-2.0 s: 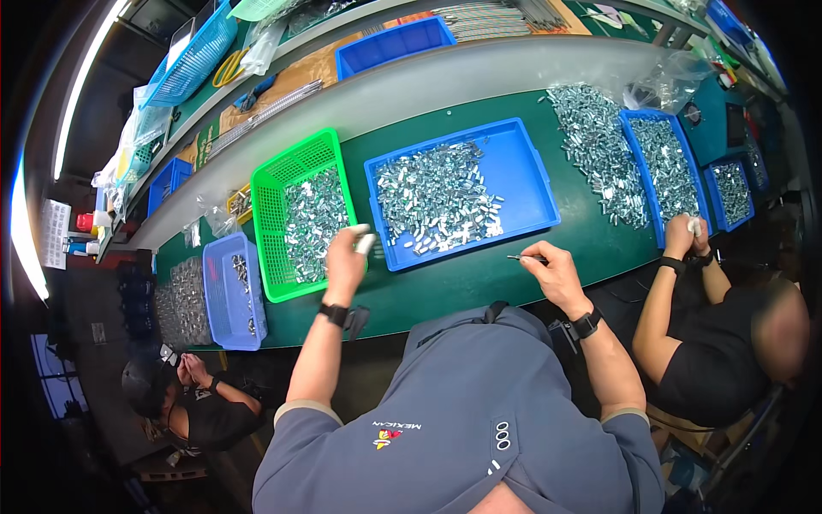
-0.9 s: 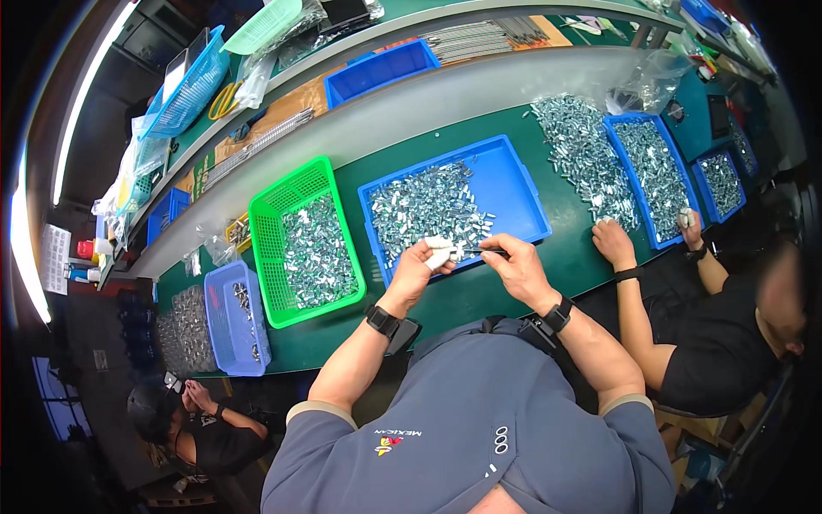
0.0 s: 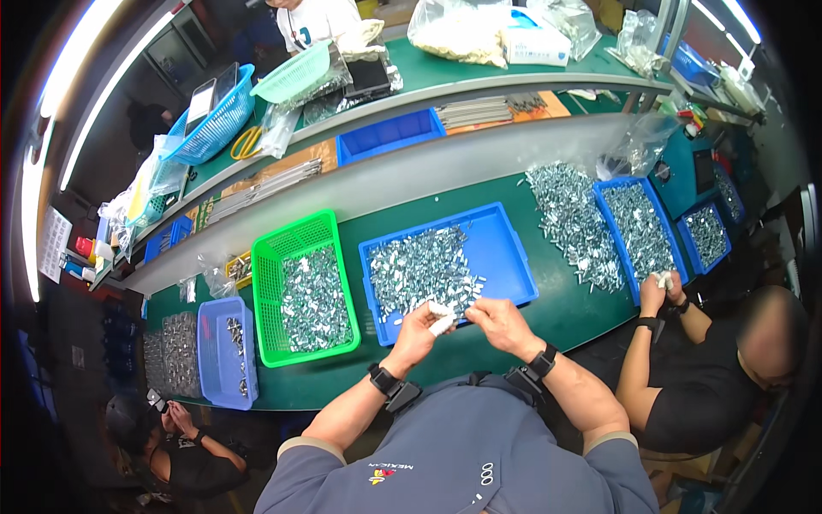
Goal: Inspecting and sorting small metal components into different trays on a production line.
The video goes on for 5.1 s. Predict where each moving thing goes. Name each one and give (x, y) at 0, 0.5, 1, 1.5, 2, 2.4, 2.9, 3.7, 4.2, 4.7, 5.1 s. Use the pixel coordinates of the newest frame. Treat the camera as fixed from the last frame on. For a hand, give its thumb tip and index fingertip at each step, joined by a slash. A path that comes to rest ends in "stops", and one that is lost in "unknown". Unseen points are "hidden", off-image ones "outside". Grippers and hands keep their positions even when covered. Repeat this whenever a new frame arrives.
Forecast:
thin metal gauge tool: (465, 320) (466, 321) (528, 284) (568, 292) (509, 328) (484, 324) (470, 309) (472, 314) (469, 319) (470, 326) (463, 340)
small silver metal sleeve: (456, 320) (458, 319) (434, 318) hidden hidden hidden hidden hidden hidden hidden hidden
small silver metal sleeve: hidden hidden hidden hidden hidden (423, 304) (453, 310) (457, 314) (459, 318) (460, 324) (453, 340)
left hand: (451, 319)/(452, 312) (453, 319)/(454, 319) (432, 309)/(438, 321) (355, 311)/(349, 304) (424, 299)/(424, 294) (427, 305)/(428, 302) (446, 304)/(452, 300) (451, 313)/(450, 307) (456, 320)/(455, 312) (456, 326)/(460, 327) (451, 333)/(452, 343)
right hand: (471, 310)/(475, 316) (471, 314)/(475, 322) (538, 289)/(536, 286) (574, 297)/(570, 286) (515, 332)/(510, 323) (490, 326)/(486, 317) (473, 312)/(469, 303) (475, 313)/(478, 315) (475, 318)/(480, 321) (473, 323)/(477, 324) (469, 340)/(474, 342)

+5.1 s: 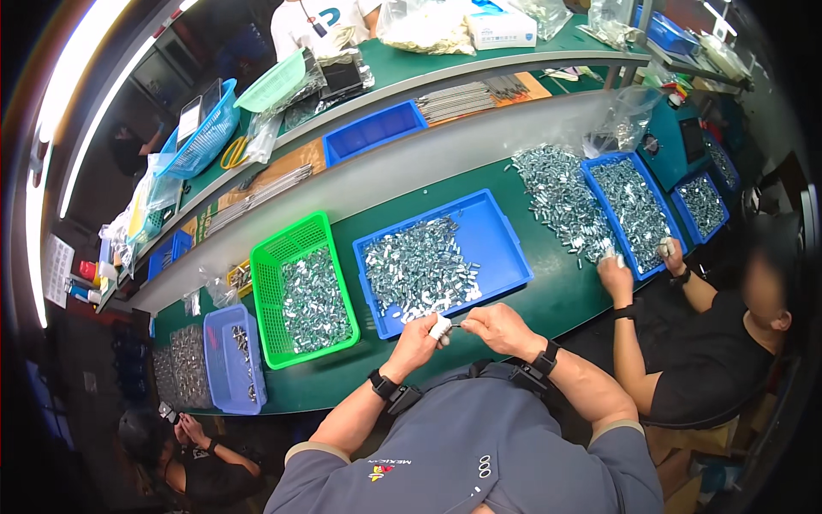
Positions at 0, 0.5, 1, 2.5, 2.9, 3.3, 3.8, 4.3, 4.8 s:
thin metal gauge tool: (460, 325) (492, 320) (500, 324) (461, 311) (458, 311) (460, 312) (455, 312) (450, 318) (460, 313)
small silver metal sleeve: (450, 326) (343, 326) hidden hidden hidden hidden hidden hidden hidden
small silver metal sleeve: hidden hidden hidden (447, 312) (447, 312) (451, 312) (447, 312) (441, 316) (398, 318)
left hand: (447, 319)/(450, 330) (339, 324)/(339, 326) (429, 296)/(429, 283) (443, 316)/(444, 308) (443, 315)/(444, 307) (446, 318)/(446, 311) (443, 315)/(445, 309) (439, 320)/(441, 322) (393, 307)/(402, 321)
right hand: (465, 325)/(471, 326) (495, 323)/(498, 320) (504, 323)/(506, 321) (466, 306)/(468, 312) (464, 308)/(467, 313) (463, 313)/(467, 314) (457, 310)/(458, 308) (451, 315)/(458, 318) (465, 317)/(467, 312)

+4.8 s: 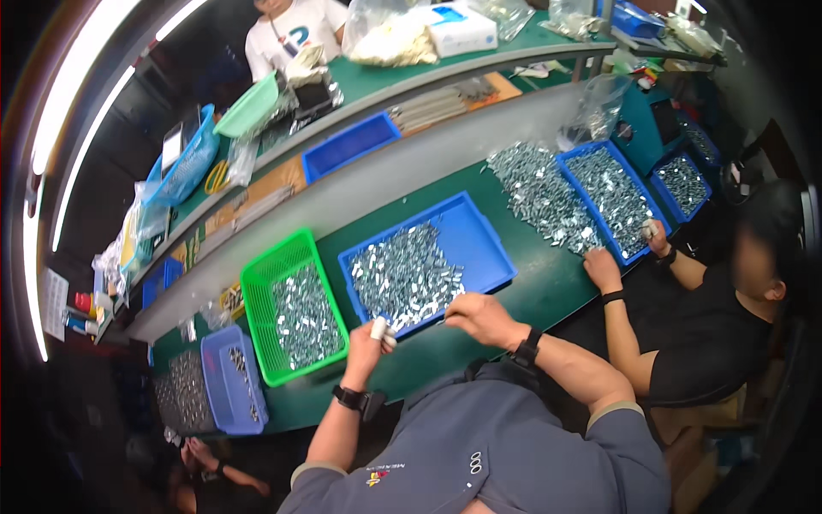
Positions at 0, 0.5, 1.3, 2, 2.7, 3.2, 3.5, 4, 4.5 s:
thin metal gauge tool: (446, 319) (509, 327) (446, 322) (428, 320) (432, 323) (426, 326) (430, 325) (442, 322) (475, 320)
small silver metal sleeve: hidden hidden (424, 314) (416, 322) (423, 326) (422, 328) (424, 327) (403, 328) hidden
left hand: (381, 319)/(390, 332) (382, 318)/(377, 308) (421, 313)/(421, 309) (413, 325)/(411, 318) (419, 328)/(416, 322) (419, 329)/(424, 328) (421, 331)/(424, 328) (404, 333)/(411, 336) (358, 321)/(351, 312)
right hand: (451, 322)/(452, 317) (509, 328)/(510, 328) (456, 323)/(453, 319) (429, 314)/(435, 318) (433, 320)/(440, 324) (428, 324)/(432, 322) (433, 322)/(440, 323) (444, 320)/(446, 317) (475, 322)/(476, 319)

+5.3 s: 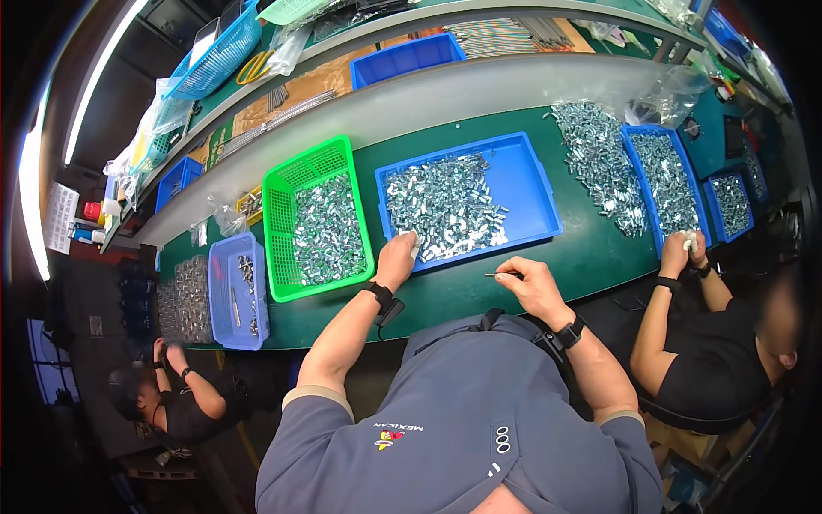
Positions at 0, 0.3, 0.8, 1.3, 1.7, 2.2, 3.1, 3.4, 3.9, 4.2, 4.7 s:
thin metal gauge tool: (500, 274) (492, 275) (497, 275) (494, 272) (489, 263) (483, 259) (480, 263) (479, 270) (474, 272) (499, 264) (498, 272)
small silver metal sleeve: hidden hidden hidden hidden (455, 257) (474, 261) (472, 263) (469, 270) (463, 274) hidden hidden
left hand: (412, 250)/(414, 246) (413, 250)/(419, 246) (415, 251)/(417, 244) (425, 251)/(426, 247) (452, 259)/(449, 252) (471, 269)/(468, 260) (469, 270)/(466, 261) (469, 278)/(465, 268) (461, 277)/(459, 275) (370, 251)/(365, 246) (415, 253)/(418, 248)
right hand: (500, 275)/(500, 274) (492, 274)/(493, 273) (497, 274)/(498, 273) (495, 273)/(495, 271) (497, 266)/(495, 260) (491, 259)/(496, 261) (486, 261)/(495, 266) (483, 270)/(488, 271) (479, 271)/(484, 270) (499, 265)/(501, 264) (500, 274)/(500, 272)

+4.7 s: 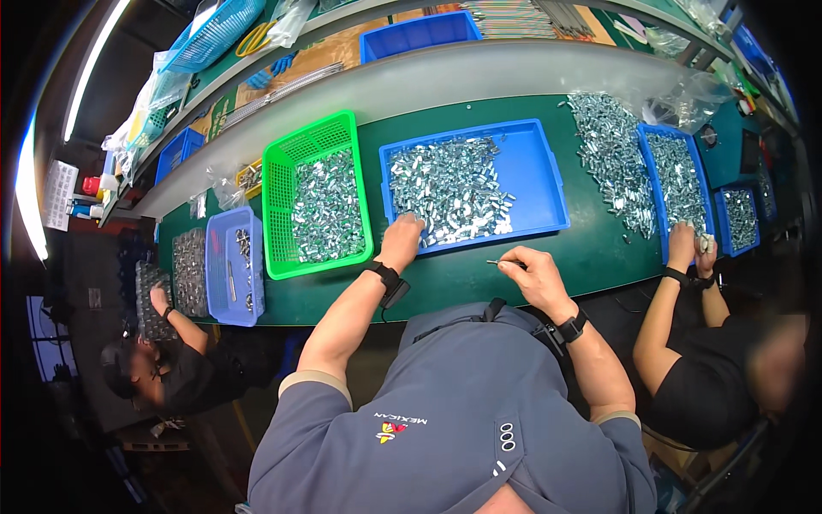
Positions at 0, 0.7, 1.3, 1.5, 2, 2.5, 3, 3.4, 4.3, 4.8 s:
thin metal gauge tool: (502, 262) (484, 247) (486, 244) (492, 253) (492, 252) (498, 254) (476, 261) (508, 252) (495, 255) (469, 250)
small silver metal sleeve: hidden (439, 242) (470, 245) (479, 257) (477, 255) (484, 256) (470, 260) (388, 231) hidden hidden
left hand: (418, 233)/(421, 228) (438, 246)/(434, 238) (466, 255)/(467, 247) (476, 264)/(474, 257) (476, 261)/(474, 256) (482, 258)/(478, 257) (466, 261)/(468, 269) (383, 230)/(389, 234) (427, 229)/(421, 224) (459, 260)/(449, 251)
right hand: (503, 265)/(504, 262) (486, 250)/(486, 242) (489, 245)/(492, 249) (496, 247)/(503, 255) (498, 252)/(502, 257) (503, 254)/(507, 260) (485, 258)/(487, 257) (510, 254)/(512, 254) (499, 261)/(499, 256) (477, 252)/(476, 244)

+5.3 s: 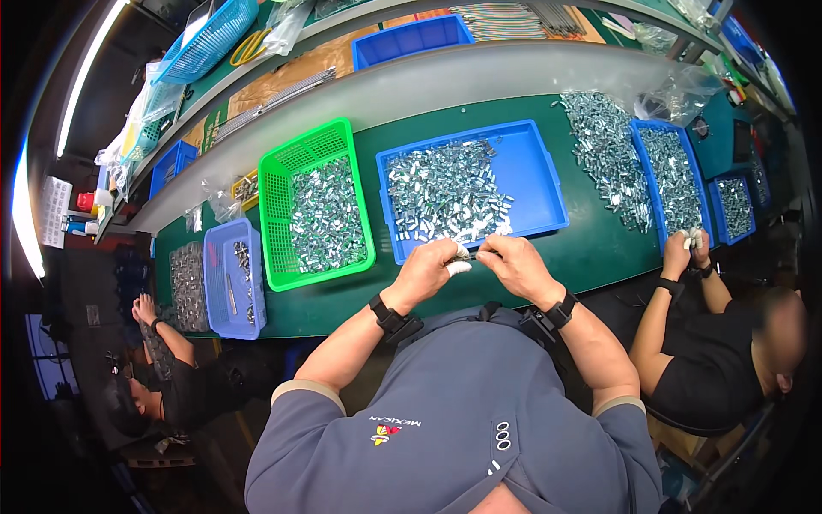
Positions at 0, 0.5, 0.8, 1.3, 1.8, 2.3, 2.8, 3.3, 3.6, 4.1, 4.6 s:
thin metal gauge tool: (473, 257) (471, 261) (473, 262) (474, 264) (507, 253) (496, 259) (494, 257) (476, 251) stops
small silver metal sleeve: hidden hidden hidden hidden hidden hidden (423, 228) (461, 252) (467, 254) stops
left hand: (466, 268)/(461, 257) (470, 272)/(466, 259) (467, 272)/(465, 260) (469, 273)/(468, 262) (365, 239)/(358, 231) (424, 238)/(431, 229) (422, 229)/(421, 223) (459, 259)/(456, 250) (465, 264)/(462, 253) stops
right hand: (481, 255)/(487, 255) (477, 256)/(483, 259) (478, 261)/(486, 263) (480, 266)/(483, 266) (509, 254)/(510, 252) (499, 260)/(500, 255) (499, 260)/(498, 252) (487, 251)/(486, 245) (490, 252)/(489, 249) (489, 255)/(495, 253) (485, 249)/(493, 258)

